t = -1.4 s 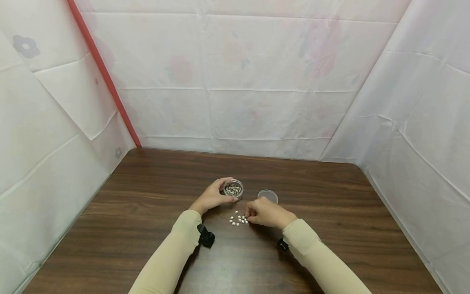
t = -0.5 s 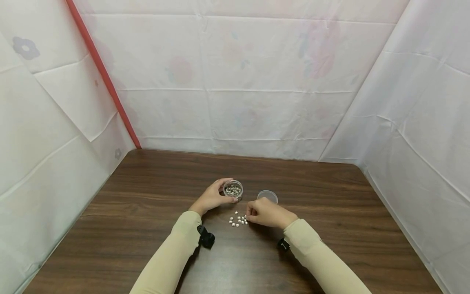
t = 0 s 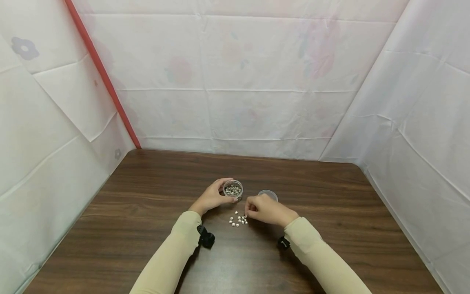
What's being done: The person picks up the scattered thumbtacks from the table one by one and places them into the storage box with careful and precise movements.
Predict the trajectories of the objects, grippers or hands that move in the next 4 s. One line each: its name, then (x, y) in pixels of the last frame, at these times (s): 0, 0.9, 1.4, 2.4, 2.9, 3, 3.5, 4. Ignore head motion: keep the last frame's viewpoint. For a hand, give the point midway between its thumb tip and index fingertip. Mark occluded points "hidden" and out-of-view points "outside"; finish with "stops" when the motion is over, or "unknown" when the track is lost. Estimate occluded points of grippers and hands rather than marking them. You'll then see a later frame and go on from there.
white round thumbtack: (246, 213) (239, 187) (237, 184) hidden hidden hidden hidden hidden
right hand: (240, 213) (233, 188) (231, 185) (239, 202) (239, 213) stops

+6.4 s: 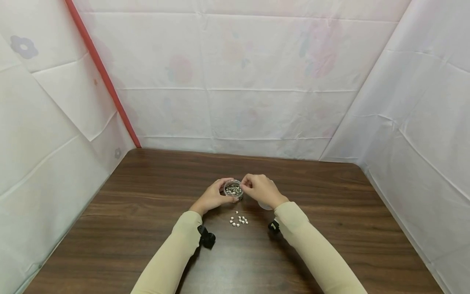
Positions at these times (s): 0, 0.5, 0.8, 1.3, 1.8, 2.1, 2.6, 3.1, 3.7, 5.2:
white round thumbtack: (247, 222) (247, 222) (247, 222) (247, 222) (247, 222) (247, 222) (246, 222) (248, 221) (250, 215) (234, 186)
right hand: (235, 187) (230, 184) (232, 187) (235, 202) (240, 221) (240, 224) (242, 224) (244, 222) (246, 216) (227, 188)

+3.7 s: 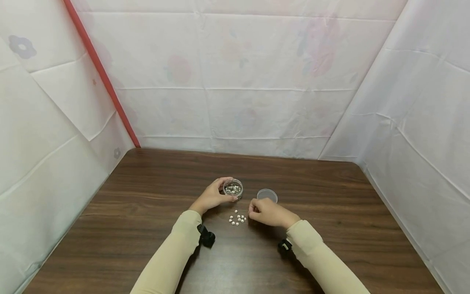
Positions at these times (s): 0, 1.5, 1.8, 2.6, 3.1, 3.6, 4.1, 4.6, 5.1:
white round thumbtack: (249, 214) (233, 185) (230, 185) hidden hidden hidden hidden hidden hidden
right hand: (245, 215) (227, 187) (225, 186) (232, 193) (235, 206) (237, 215) (238, 219) stops

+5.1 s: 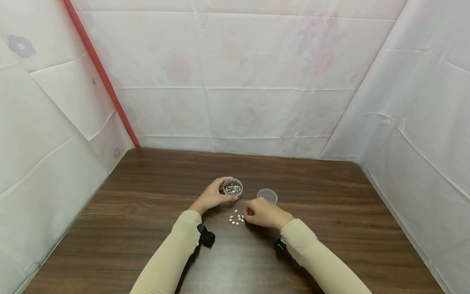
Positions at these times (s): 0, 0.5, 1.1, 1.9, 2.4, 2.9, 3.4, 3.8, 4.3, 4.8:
white round thumbtack: (245, 216) (245, 213) (246, 203) (237, 187) (233, 185) (231, 186) hidden hidden hidden hidden
right hand: (241, 217) (240, 213) (239, 203) (231, 188) (227, 187) (226, 187) (228, 197) (232, 206) (233, 214) (236, 217)

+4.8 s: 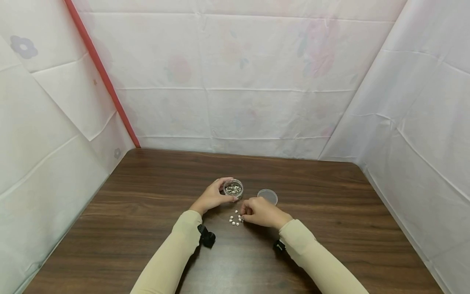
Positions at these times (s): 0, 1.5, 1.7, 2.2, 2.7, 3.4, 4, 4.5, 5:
white round thumbtack: (242, 216) (244, 215) (244, 215) (243, 206) (240, 192) (233, 187) (231, 187) hidden hidden
right hand: (236, 218) (238, 215) (239, 214) (238, 206) (233, 193) (227, 188) (226, 187) (230, 194) (231, 205)

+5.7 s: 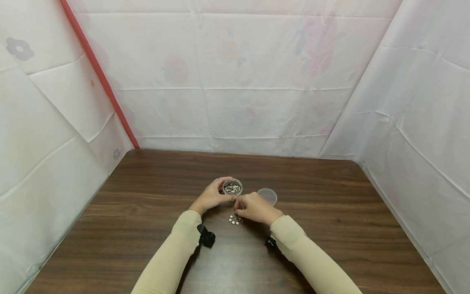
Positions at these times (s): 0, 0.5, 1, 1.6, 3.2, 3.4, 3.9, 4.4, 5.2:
white round thumbtack: (236, 211) (235, 210) (236, 207) (238, 195) (234, 185) (234, 186) hidden hidden hidden
right hand: (228, 211) (229, 212) (230, 210) (232, 196) (227, 187) (228, 188) (230, 201) (235, 219) (236, 221)

